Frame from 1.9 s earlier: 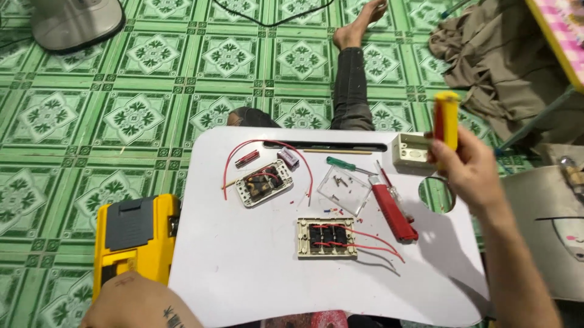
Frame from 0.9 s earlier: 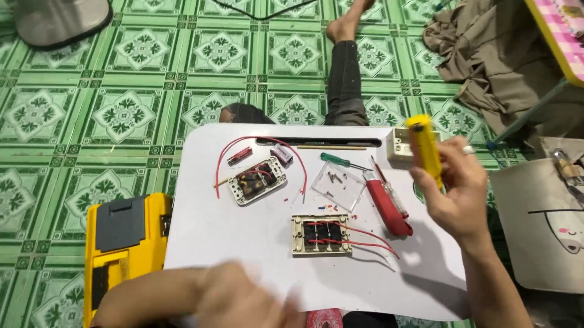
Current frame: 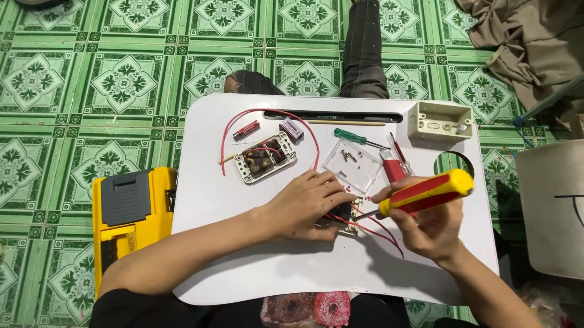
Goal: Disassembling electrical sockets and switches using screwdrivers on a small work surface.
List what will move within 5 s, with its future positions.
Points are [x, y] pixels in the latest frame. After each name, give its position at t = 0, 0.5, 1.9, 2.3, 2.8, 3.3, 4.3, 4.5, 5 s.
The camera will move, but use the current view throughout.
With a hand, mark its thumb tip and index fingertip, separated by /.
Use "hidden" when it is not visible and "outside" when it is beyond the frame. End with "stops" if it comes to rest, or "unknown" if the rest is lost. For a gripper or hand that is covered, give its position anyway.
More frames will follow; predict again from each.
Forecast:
yellow and red screwdriver: [412, 199] [386, 211] [382, 217] [379, 214] [375, 217] [381, 212] [371, 218] [374, 214] [368, 222]
beige switch plate with two red wires: [336, 215] [342, 209] [344, 216] stops
left hand: [336, 228]/[351, 196] [343, 219]/[349, 204] [348, 222]/[349, 212] stops
right hand: [389, 210]/[394, 187] [371, 222]/[383, 200] [373, 227]/[362, 201] [376, 225]/[359, 205] [361, 226]/[358, 206] [361, 226]/[361, 205] [364, 229]/[360, 208] [371, 228]/[360, 205] [368, 236]/[357, 206]

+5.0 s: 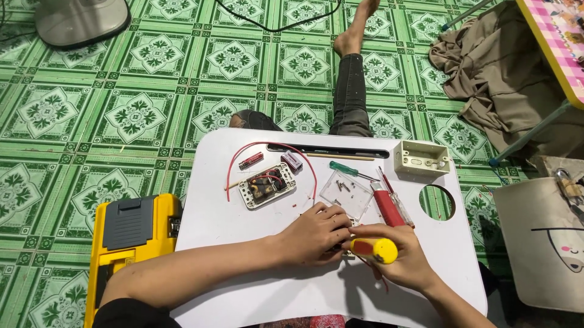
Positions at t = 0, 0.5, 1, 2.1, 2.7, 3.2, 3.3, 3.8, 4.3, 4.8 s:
yellow and red screwdriver: [364, 247] [376, 240] [373, 233] [369, 243] [375, 247] [382, 236] [378, 239] [374, 239] [370, 236] [364, 240]
right hand: [365, 260]/[353, 231] [360, 250]/[356, 229] [359, 252]/[354, 229] [362, 252]/[353, 231] [368, 251]/[361, 229] [362, 249]/[358, 224] [365, 249]/[361, 222] [359, 253]/[354, 229] [371, 251]/[355, 230] [358, 251]/[352, 230]

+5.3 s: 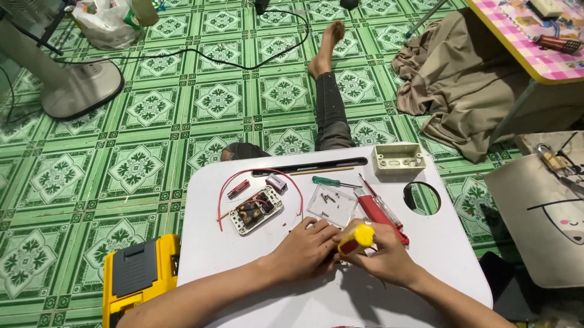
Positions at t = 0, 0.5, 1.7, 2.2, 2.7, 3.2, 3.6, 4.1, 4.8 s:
yellow and red screwdriver: [350, 242] [352, 242] [360, 238] [361, 227] [354, 243] [359, 234] [352, 246] [358, 239] [362, 239]
left hand: [336, 257]/[338, 237] [332, 251]/[331, 241] [330, 252]/[328, 242] [328, 253]/[331, 239] [330, 253]/[331, 240] [332, 253]/[329, 241] [329, 252]/[332, 242] [336, 251]/[336, 238] [328, 253]/[327, 247]
right hand: [338, 260]/[338, 249] [352, 254]/[341, 240] [348, 248]/[342, 233] [350, 247]/[344, 228] [348, 255]/[340, 238] [344, 251]/[341, 234] [350, 258]/[337, 243] [343, 253]/[341, 232] [341, 252]/[335, 231]

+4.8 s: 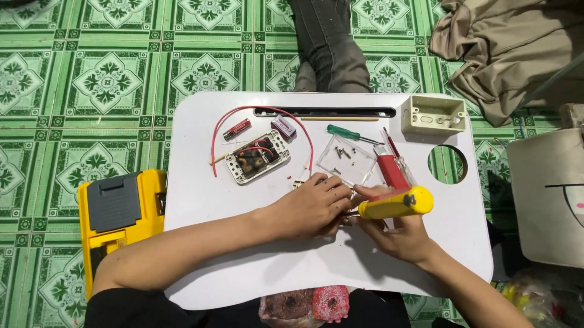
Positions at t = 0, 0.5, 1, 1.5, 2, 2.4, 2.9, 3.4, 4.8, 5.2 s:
yellow and red screwdriver: [382, 207] [375, 218] [371, 214] [371, 211] [373, 209] [368, 214] [374, 207] [368, 216] [367, 223] [371, 226]
right hand: [356, 217]/[355, 195] [362, 229]/[355, 203] [353, 223]/[353, 205] [348, 222]/[346, 197] [354, 222]/[356, 199] [353, 222]/[352, 199] [349, 223]/[349, 201] [348, 225]/[346, 201] [354, 233]/[348, 208] [352, 234]/[347, 211]

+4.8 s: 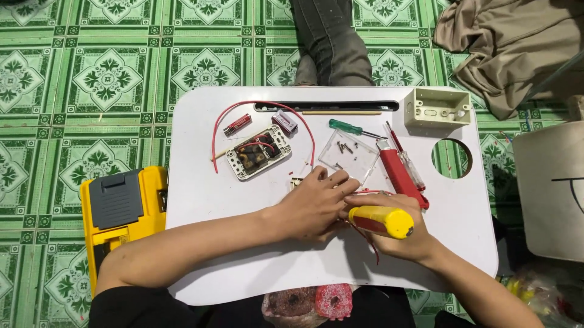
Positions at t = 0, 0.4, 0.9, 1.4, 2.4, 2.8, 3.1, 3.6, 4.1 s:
yellow and red screwdriver: [370, 219] [374, 222] [373, 213] [368, 203] [372, 205] [367, 201] [364, 207] [371, 203] [363, 207]
left hand: [346, 221]/[343, 200] [342, 220]/[346, 199] [328, 216]/[344, 188] [336, 200]/[347, 185] [339, 202]/[345, 190] [340, 201]/[343, 193] [341, 202]/[343, 193] [345, 205]/[340, 196] [339, 206]/[344, 187]
right hand: [357, 229]/[351, 204] [355, 231]/[350, 208] [358, 219]/[351, 217] [363, 217]/[355, 207] [349, 217]/[352, 204] [355, 218]/[350, 210] [357, 218]/[351, 206] [350, 215]/[353, 205] [360, 220]/[351, 207]

